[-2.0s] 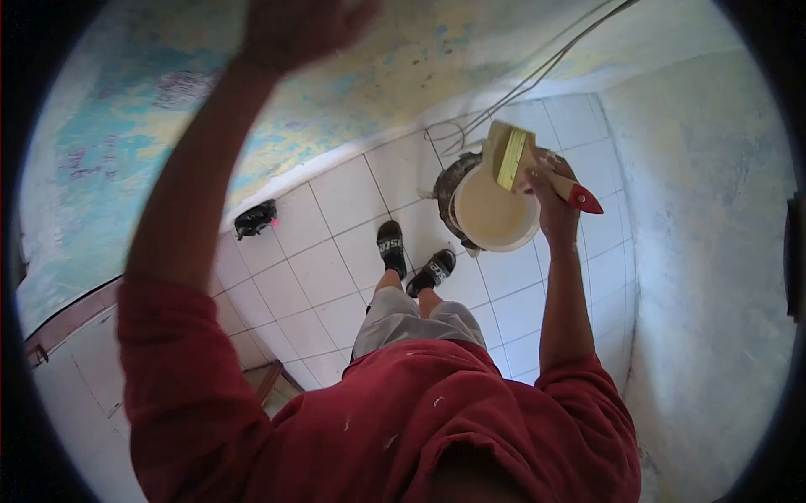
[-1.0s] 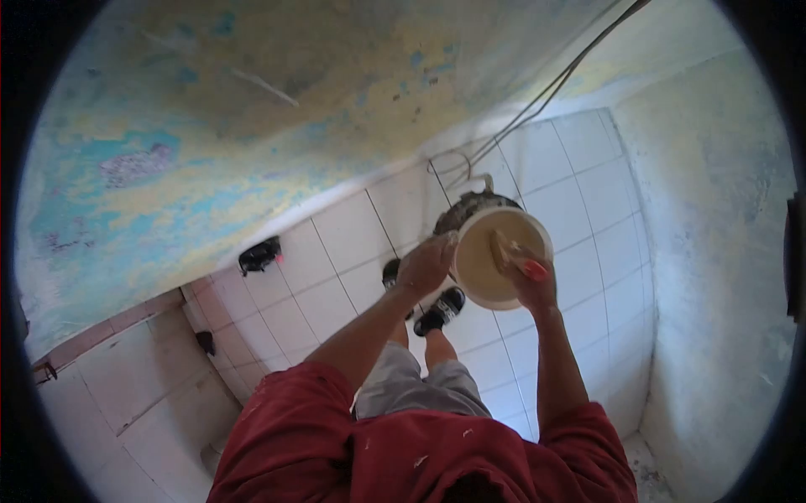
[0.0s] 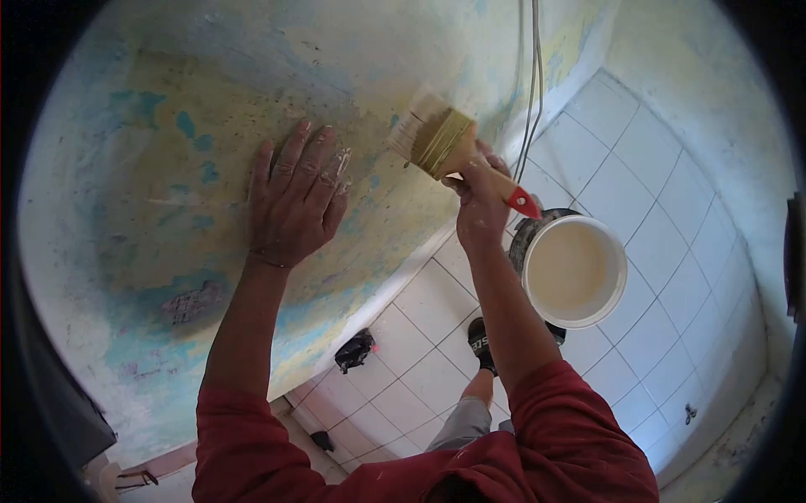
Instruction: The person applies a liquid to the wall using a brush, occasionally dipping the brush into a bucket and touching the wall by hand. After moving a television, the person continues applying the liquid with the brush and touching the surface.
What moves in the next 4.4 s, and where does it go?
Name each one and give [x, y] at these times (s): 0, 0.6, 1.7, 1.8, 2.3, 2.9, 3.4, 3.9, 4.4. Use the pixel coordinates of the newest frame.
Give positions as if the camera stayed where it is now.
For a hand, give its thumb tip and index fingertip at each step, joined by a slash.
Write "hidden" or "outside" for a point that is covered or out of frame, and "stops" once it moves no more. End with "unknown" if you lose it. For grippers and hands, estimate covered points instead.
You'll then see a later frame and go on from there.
wide paintbrush with red-tipped wooden handle: [463, 156] [427, 91] [478, 183] [475, 193] [456, 181] [459, 162] [475, 185] [455, 136] [478, 185]
left hand: [337, 182]/[339, 156] [333, 192]/[327, 181] [344, 188]/[338, 185] [344, 187]/[339, 183] [346, 187]/[343, 177] [349, 186]/[343, 181] [350, 185]/[346, 174] [350, 186]/[348, 178] [346, 184]/[347, 169]
right hand: [474, 163]/[480, 147] [439, 89]/[448, 67] [473, 187]/[480, 176] [467, 199]/[477, 186] [445, 183]/[446, 176] [461, 159]/[464, 153] [476, 182]/[482, 178] [471, 138]/[475, 127] [478, 181]/[485, 180]

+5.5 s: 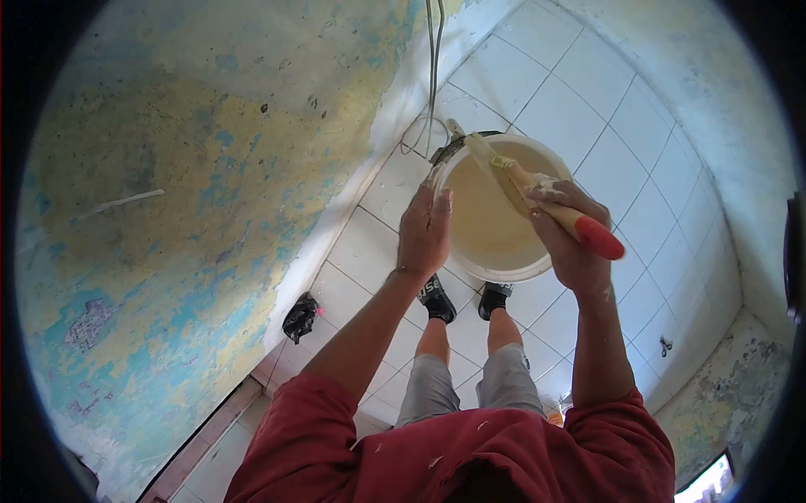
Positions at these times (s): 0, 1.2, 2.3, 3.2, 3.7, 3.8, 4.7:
wide paintbrush with red-tipped wooden handle: [531, 196] [502, 207] [372, 33] [395, 37] hidden hidden [360, 130]
left hand: [442, 192]/[447, 190] [404, 201]/[408, 197] [225, 121]/[232, 90] [230, 126]/[236, 105] [205, 138]/[213, 111] [204, 140]/[212, 114] [240, 162]/[248, 139]
right hand: [541, 211]/[538, 192] [538, 236]/[539, 198] [384, 24]/[391, 22] [398, 29]/[403, 27] unknown

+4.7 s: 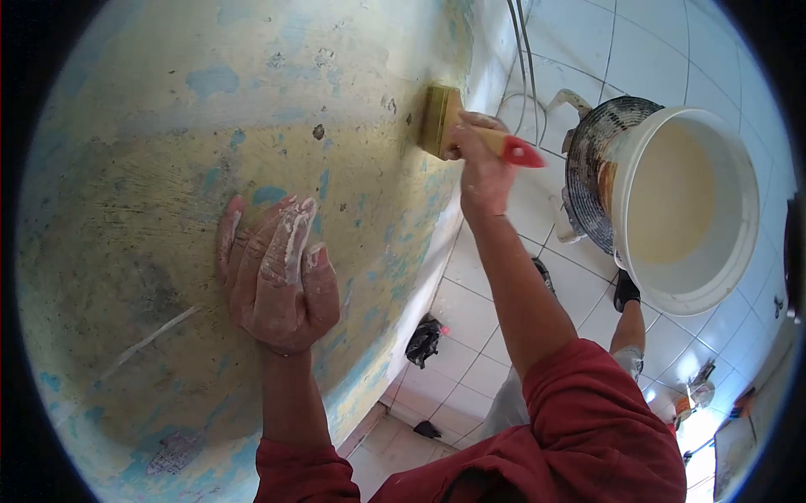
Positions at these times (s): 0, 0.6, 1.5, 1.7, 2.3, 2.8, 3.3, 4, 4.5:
wide paintbrush with red-tipped wooden handle: [469, 131] [480, 140] [713, 230] [684, 217] [763, 277] [480, 146] [399, 165] [425, 148] [458, 137]
left hand: [303, 243]/[302, 200] [305, 247]/[299, 213] [628, 217]/[621, 200] [631, 218]/[621, 214] [276, 281]/[218, 229] [244, 278]/[207, 231] [242, 292]/[212, 244] [242, 292]/[215, 246] [246, 292]/[219, 247]
right hand: [459, 127]/[462, 120] [475, 143]/[480, 135] [710, 245]/[709, 222] [685, 235]/[680, 214] unknown

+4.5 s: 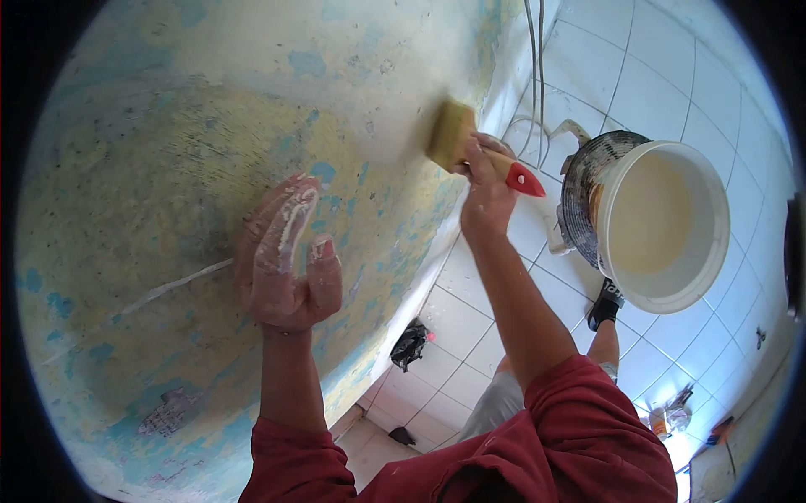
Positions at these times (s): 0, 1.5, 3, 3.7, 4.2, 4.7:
wide paintbrush with red-tipped wooden handle: [477, 148] [511, 111] [681, 234] [734, 236] hidden hidden
left hand: [311, 234]/[301, 190] [320, 232]/[309, 200] [608, 222]/[598, 216] [614, 227]/[597, 226] unknown
right hand: [472, 144]/[478, 138] [509, 93]/[515, 97] [677, 247]/[677, 226] [748, 234]/[742, 215] unknown

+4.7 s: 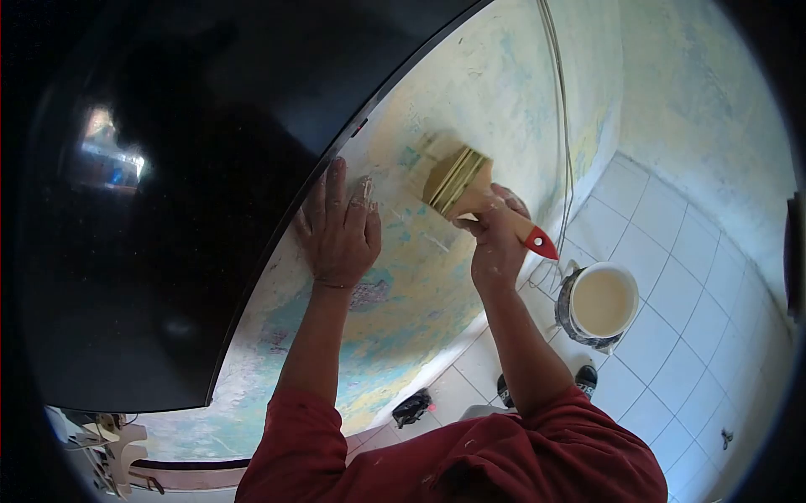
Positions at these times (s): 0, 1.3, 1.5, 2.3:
wide paintbrush with red-tipped wooden handle: [480, 200] [476, 171] [442, 144] [509, 232]
left hand: [369, 207]/[359, 194] [350, 224]/[347, 204] [356, 216]/[353, 189] [356, 212]/[356, 184]
right hand: [490, 202]/[490, 186] [489, 175]/[491, 162] [459, 147]/[461, 135] [510, 236]/[515, 226]

